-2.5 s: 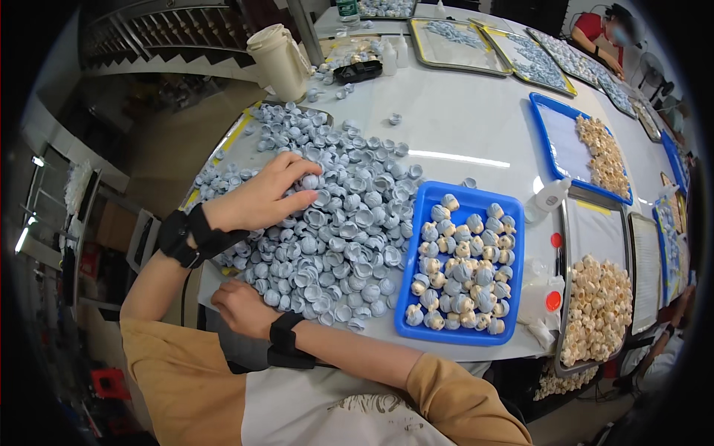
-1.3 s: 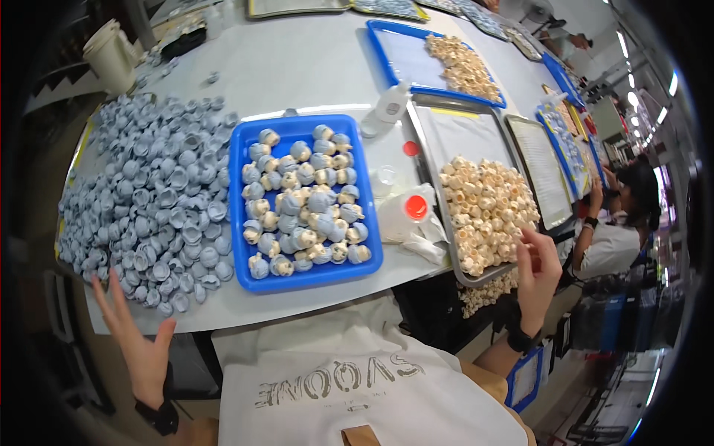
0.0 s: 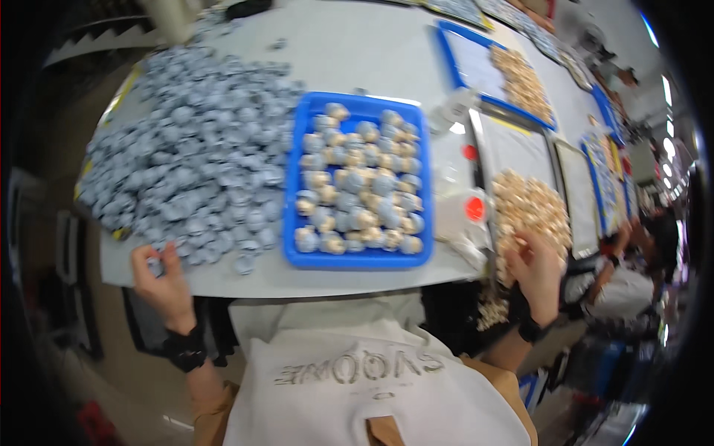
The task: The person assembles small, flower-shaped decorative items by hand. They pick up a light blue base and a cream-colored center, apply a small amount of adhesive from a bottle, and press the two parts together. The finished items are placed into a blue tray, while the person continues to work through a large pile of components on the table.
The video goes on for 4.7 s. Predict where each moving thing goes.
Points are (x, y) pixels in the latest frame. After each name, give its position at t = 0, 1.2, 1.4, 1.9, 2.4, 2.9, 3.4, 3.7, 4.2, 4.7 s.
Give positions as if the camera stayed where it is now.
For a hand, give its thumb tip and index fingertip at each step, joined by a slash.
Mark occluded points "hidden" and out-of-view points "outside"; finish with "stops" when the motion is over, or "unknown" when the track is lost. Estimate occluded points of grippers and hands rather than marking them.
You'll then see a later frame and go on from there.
handful of light blue shells: (155, 266) (289, 295) (311, 283) (334, 306) (335, 308) (344, 309) (336, 290) (328, 292) (318, 299) (244, 256)
cream-colored center piece: hidden hidden hidden (366, 309) (431, 301) (486, 212) (488, 215) (379, 291) (359, 290) hidden
left hand: (165, 241)/(155, 255) (271, 270)/(323, 278) (312, 269)/(346, 254) (350, 313)/(371, 300) (340, 312)/(364, 294) (339, 313)/(366, 294) (330, 299)/(342, 262) (343, 305)/(351, 264) (348, 296)/(350, 255) (229, 234)/(243, 230)
right hand: (513, 253)/(519, 239) (506, 247)/(507, 234) (522, 242)/(525, 233) (370, 317)/(364, 284) (437, 305)/(442, 278) (488, 217)/(492, 204) (485, 228)/(493, 216) (383, 304)/(384, 275) (355, 305)/(360, 266) (506, 232)/(515, 211)

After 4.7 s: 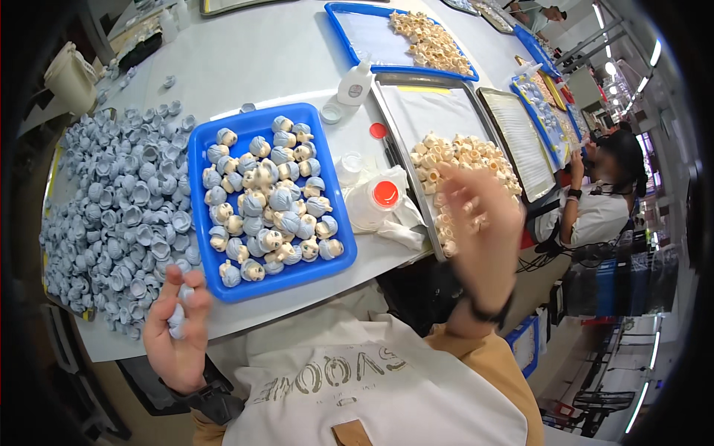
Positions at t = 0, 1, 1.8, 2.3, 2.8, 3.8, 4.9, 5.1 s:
blue plastic tray of assembled pieces: (271, 201) (271, 201) (271, 201) (271, 201) (271, 201) (271, 201) (274, 228) (278, 249)
handful of light blue shells: (180, 309) (258, 350) (278, 319) (277, 327) (267, 318) hidden hidden hidden
cream-colored center piece: hidden hidden (351, 286) (395, 194) (368, 277) (291, 329) hidden hidden
left hand: (160, 294)/(171, 286) (292, 363)/(294, 341) (277, 328)/(297, 300) (284, 334)/(292, 302) (285, 321)/(281, 280) (263, 313)/(292, 338) (251, 329)/(260, 314) (265, 351)/(275, 334)
right hand: (430, 207)/(433, 182) (316, 371)/(281, 360) (363, 293)/(351, 270) (407, 202)/(400, 188) (368, 283)/(373, 257) (291, 335)/(281, 301) (485, 191)/(493, 174) (483, 194)/(490, 176)

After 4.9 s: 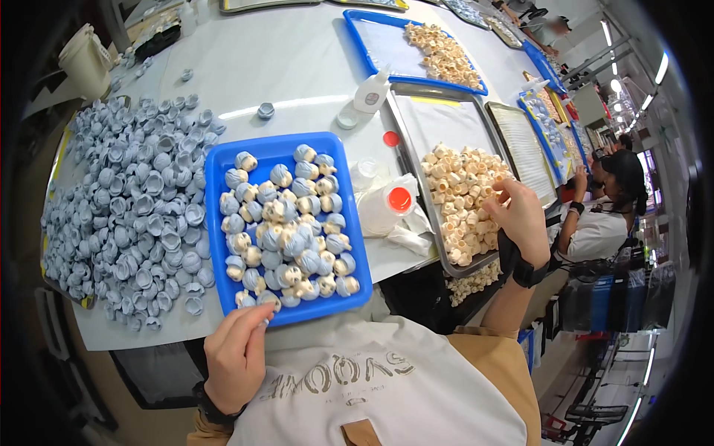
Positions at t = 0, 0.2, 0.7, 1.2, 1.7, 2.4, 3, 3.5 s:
blue plastic tray of assembled pieces: (288, 226) (291, 247) stops
handful of light blue shells: hidden hidden (273, 362) (287, 362) (289, 350) (278, 336) (278, 359) (282, 364)
cream-colored center piece: hidden hidden hidden (309, 361) (418, 200) (414, 204) (334, 353) (324, 350)
left hand: (259, 325)/(269, 310) (271, 348)/(283, 331) (304, 390)/(302, 351) (308, 378)/(325, 337) (303, 363)/(312, 321) (296, 350)/(290, 305) (325, 359)/(316, 337) (333, 367)/(288, 318)
right hand: (490, 203)/(499, 187) (488, 206)/(496, 189) (334, 365)/(316, 354) (325, 365)/(319, 363) (419, 209)/(420, 191) (418, 216)/(424, 204) (338, 375)/(342, 346) (324, 377)/(308, 331)

